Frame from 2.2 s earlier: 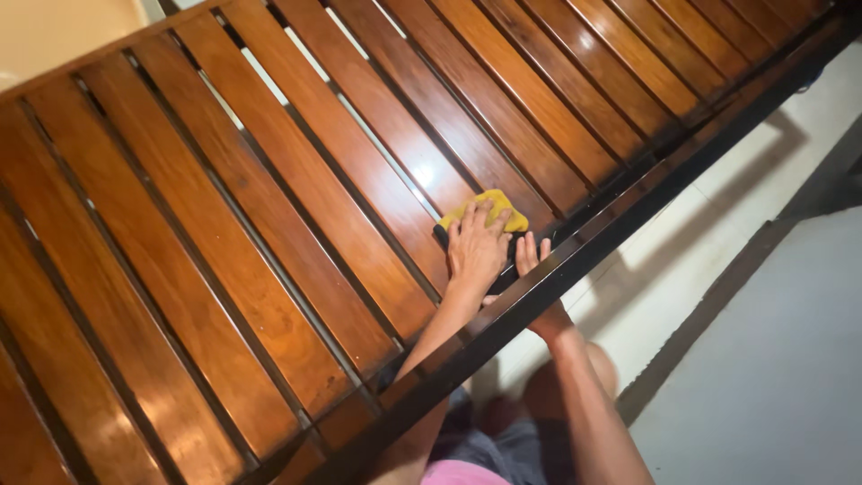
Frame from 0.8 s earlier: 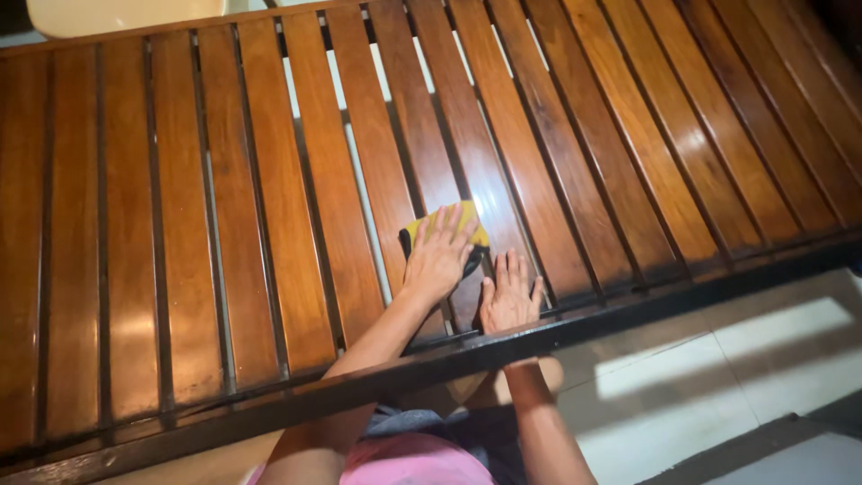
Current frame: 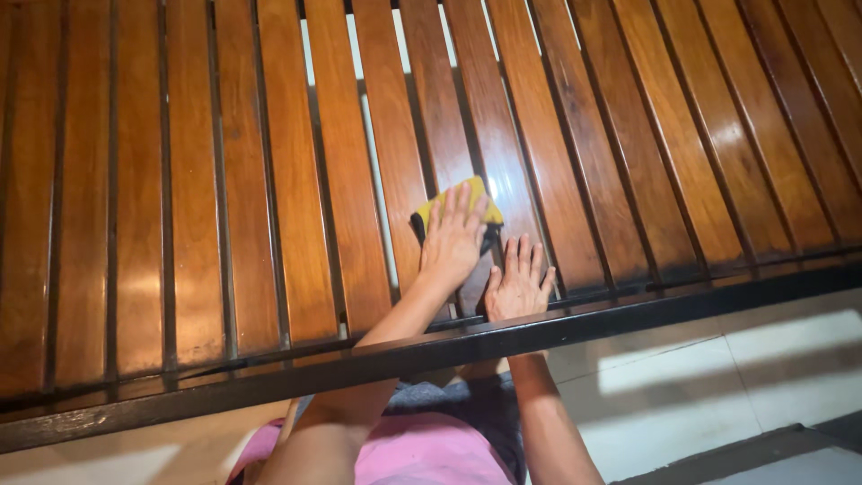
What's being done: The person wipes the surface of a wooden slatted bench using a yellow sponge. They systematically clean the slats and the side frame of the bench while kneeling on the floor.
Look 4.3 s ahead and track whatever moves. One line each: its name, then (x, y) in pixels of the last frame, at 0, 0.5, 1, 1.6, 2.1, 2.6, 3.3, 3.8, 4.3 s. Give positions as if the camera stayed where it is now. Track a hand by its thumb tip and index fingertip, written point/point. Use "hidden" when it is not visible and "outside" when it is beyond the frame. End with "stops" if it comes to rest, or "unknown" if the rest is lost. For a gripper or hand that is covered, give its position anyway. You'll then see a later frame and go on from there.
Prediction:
yellow and black sponge cloth: (457, 214) (455, 197) (453, 187) (462, 197) (460, 173) (466, 229) (513, 293) (567, 279) (574, 275)
left hand: (483, 227)/(482, 195) (483, 208)/(480, 178) (480, 197)/(474, 167) (490, 207)/(486, 178) (490, 184)/(485, 152) (494, 247)/(496, 211) (516, 336)/(546, 313) (575, 322)/(599, 302) (585, 321)/(608, 294)
right hand: (497, 270)/(516, 240) (499, 270)/(517, 239) (499, 270)/(516, 239) (501, 267)/(518, 238) (504, 267)/(520, 234) (521, 272)/(530, 231) (601, 321)/(639, 310) (597, 322)/(638, 308) (602, 317)/(644, 307)

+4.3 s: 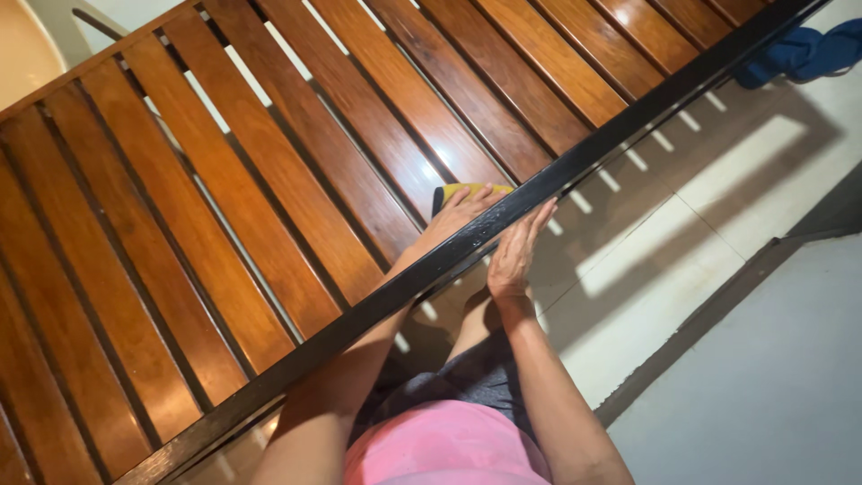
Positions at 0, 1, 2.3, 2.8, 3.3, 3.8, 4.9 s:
yellow and black sponge cloth: (470, 201) (493, 167) (454, 111) (474, 134) (461, 117) (450, 167) (446, 249)
left hand: (497, 237)/(508, 203) (522, 185)/(528, 153) (470, 115)/(480, 86) (492, 139)/(506, 113) (474, 124)/(487, 93) (463, 176)/(475, 142) (467, 258)/(471, 234)
right hand: (507, 225)/(538, 199) (509, 189)/(534, 151) (496, 171)/(522, 148) (492, 171)/(520, 145) (497, 166)/(522, 141) (500, 166)/(525, 141) (521, 170)/(539, 149)

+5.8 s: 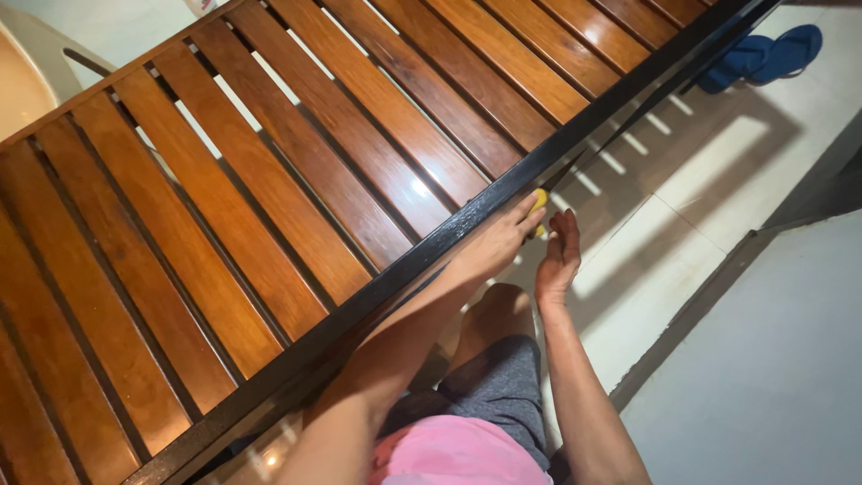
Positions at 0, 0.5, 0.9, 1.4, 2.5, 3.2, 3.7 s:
yellow and black sponge cloth: (531, 216) (506, 231) (449, 268) (364, 325) (245, 371) (317, 315) (310, 308)
left hand: (504, 243)/(543, 209) (490, 262)/(520, 228) (442, 297)/(462, 261) (371, 342)/(384, 306) (251, 406)/(249, 375) (336, 330)/(341, 308) (333, 316)/(337, 292)
right hand: (555, 235)/(568, 212) (540, 232)/(556, 204) (487, 229)/(493, 208) (468, 234)/(470, 216) (470, 239)/(470, 221) (460, 242)/(476, 225) (458, 247)/(472, 225)

